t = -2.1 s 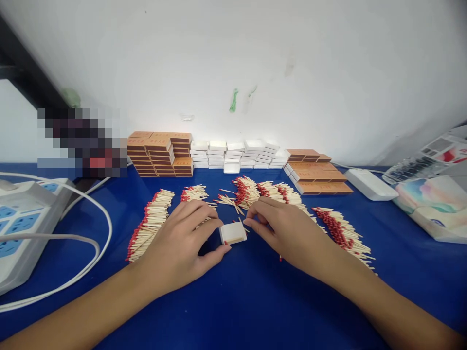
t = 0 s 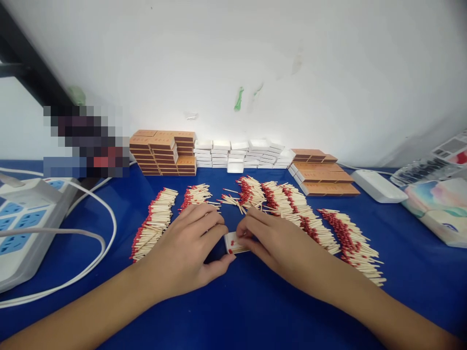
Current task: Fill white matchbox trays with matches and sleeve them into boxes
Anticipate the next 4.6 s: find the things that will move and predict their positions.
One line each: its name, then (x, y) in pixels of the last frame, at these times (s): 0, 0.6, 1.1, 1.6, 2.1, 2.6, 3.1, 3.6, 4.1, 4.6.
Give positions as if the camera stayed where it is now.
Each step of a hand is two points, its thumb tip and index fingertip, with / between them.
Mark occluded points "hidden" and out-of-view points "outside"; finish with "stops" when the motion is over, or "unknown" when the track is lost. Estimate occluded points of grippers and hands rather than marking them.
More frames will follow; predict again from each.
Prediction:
small bunch of matches: (231, 200) (241, 209) (250, 214) (237, 230) (236, 238) (238, 243) (237, 239) (238, 241) (236, 246) (235, 242)
right hand: (243, 236)/(243, 242) (248, 211)/(251, 216) (259, 214)/(263, 222) (245, 229)/(249, 238) (250, 234)/(252, 243) (249, 236)/(252, 244) (248, 233)/(253, 239) (252, 237)/(260, 242) (243, 238)/(250, 243) (246, 239)/(250, 246)

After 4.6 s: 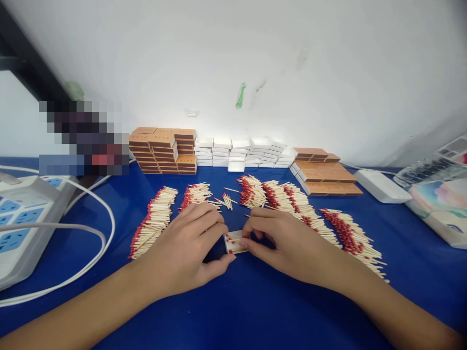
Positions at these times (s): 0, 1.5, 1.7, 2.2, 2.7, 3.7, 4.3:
white matchbox tray: (235, 242) (238, 241) (237, 241) (234, 243) (237, 242) (241, 249) (242, 255)
small bunch of matches: (228, 202) (228, 202) (228, 202) (228, 202) (225, 200) (243, 222) (244, 224)
left hand: (232, 249)/(228, 241) (232, 252)/(226, 239) (232, 251)/(228, 239) (233, 252)/(227, 241) (231, 250)/(227, 240) (234, 258)/(231, 244) (234, 263)/(233, 250)
right hand: (247, 239)/(251, 246) (255, 237)/(259, 245) (249, 240)/(252, 246) (243, 239)/(238, 251) (223, 199)/(234, 207) (253, 228)/(256, 234) (256, 235)/(260, 241)

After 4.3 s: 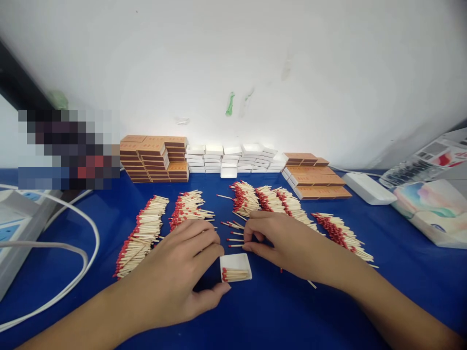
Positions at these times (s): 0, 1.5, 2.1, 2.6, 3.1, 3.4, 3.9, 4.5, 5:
white matchbox tray: (236, 267) (231, 255) (230, 255) (228, 252) stops
small bunch of matches: (236, 234) (231, 226) (229, 227) (227, 246) hidden hidden hidden hidden hidden
red-tipped match: hidden hidden hidden (233, 221) (233, 221) (233, 221) (232, 223) (232, 226) (228, 248)
left hand: (227, 277)/(226, 262) (224, 264)/(220, 252) (223, 264)/(221, 251) (222, 260)/(216, 250) (223, 261)/(219, 249) (223, 263)/(220, 249) (223, 262)/(219, 249) stops
right hand: (249, 243)/(254, 250) (238, 229)/(241, 234) (233, 226)/(237, 231) (236, 237)/(235, 244) (243, 231)/(246, 234) (238, 225)/(241, 229) (238, 222)/(242, 226) (241, 225)/(242, 230) (240, 235)/(239, 241)

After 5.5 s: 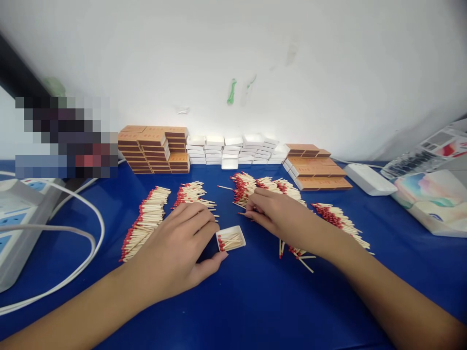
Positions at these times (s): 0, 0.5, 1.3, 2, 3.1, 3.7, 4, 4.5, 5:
red-tipped match: (244, 214) (259, 220) hidden hidden hidden hidden hidden hidden hidden
small bunch of matches: hidden hidden (242, 205) (244, 208) (249, 215) (249, 216) (243, 219) (252, 214) (243, 220)
right hand: (248, 211)/(252, 217) (260, 219)/(265, 223) (250, 204)/(248, 210) (255, 208)/(254, 210) (261, 204)/(254, 208) (257, 212)/(263, 220) (250, 217)/(258, 224) (260, 212)/(266, 218) (252, 216)/(258, 225)

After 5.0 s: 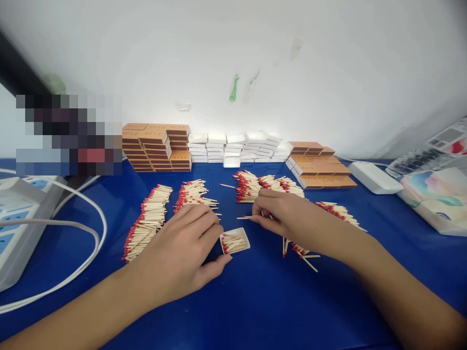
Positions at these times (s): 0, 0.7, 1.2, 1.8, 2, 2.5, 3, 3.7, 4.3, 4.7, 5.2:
small bunch of matches: (246, 218) (251, 216) (234, 232) hidden hidden hidden hidden hidden hidden hidden hidden
red-tipped match: hidden (247, 223) (247, 223) (247, 223) (247, 223) (247, 223) (243, 219) (248, 217) (250, 212) (236, 224) hidden
right hand: (256, 214)/(261, 223) (258, 213)/(265, 221) (244, 230)/(248, 237) (268, 207)/(266, 214) (267, 208)/(263, 213) (258, 208)/(261, 214) (255, 213)/(255, 216) (255, 220)/(254, 222) (256, 209)/(258, 216) (243, 220)/(246, 225) (274, 195)/(278, 203)

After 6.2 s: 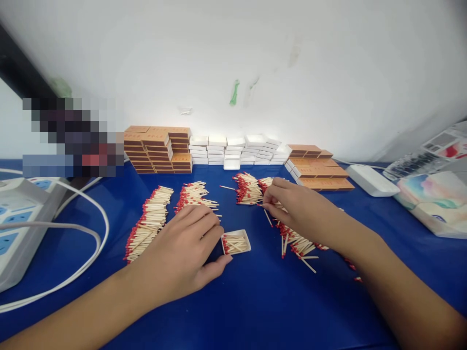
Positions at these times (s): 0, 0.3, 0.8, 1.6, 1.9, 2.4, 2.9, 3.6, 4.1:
small bunch of matches: (264, 205) (270, 206) (268, 207) (232, 236) (232, 236) hidden hidden hidden hidden
red-tipped match: hidden hidden hidden hidden hidden (246, 202) (242, 209) (237, 239) hidden
right hand: (267, 203)/(268, 210) (271, 204)/(274, 210) (272, 204)/(277, 211) (235, 240)/(240, 244) (240, 231)/(242, 239) (254, 203)/(253, 207) (249, 210)/(249, 214) (252, 205)/(248, 208) (255, 208)/(256, 212)

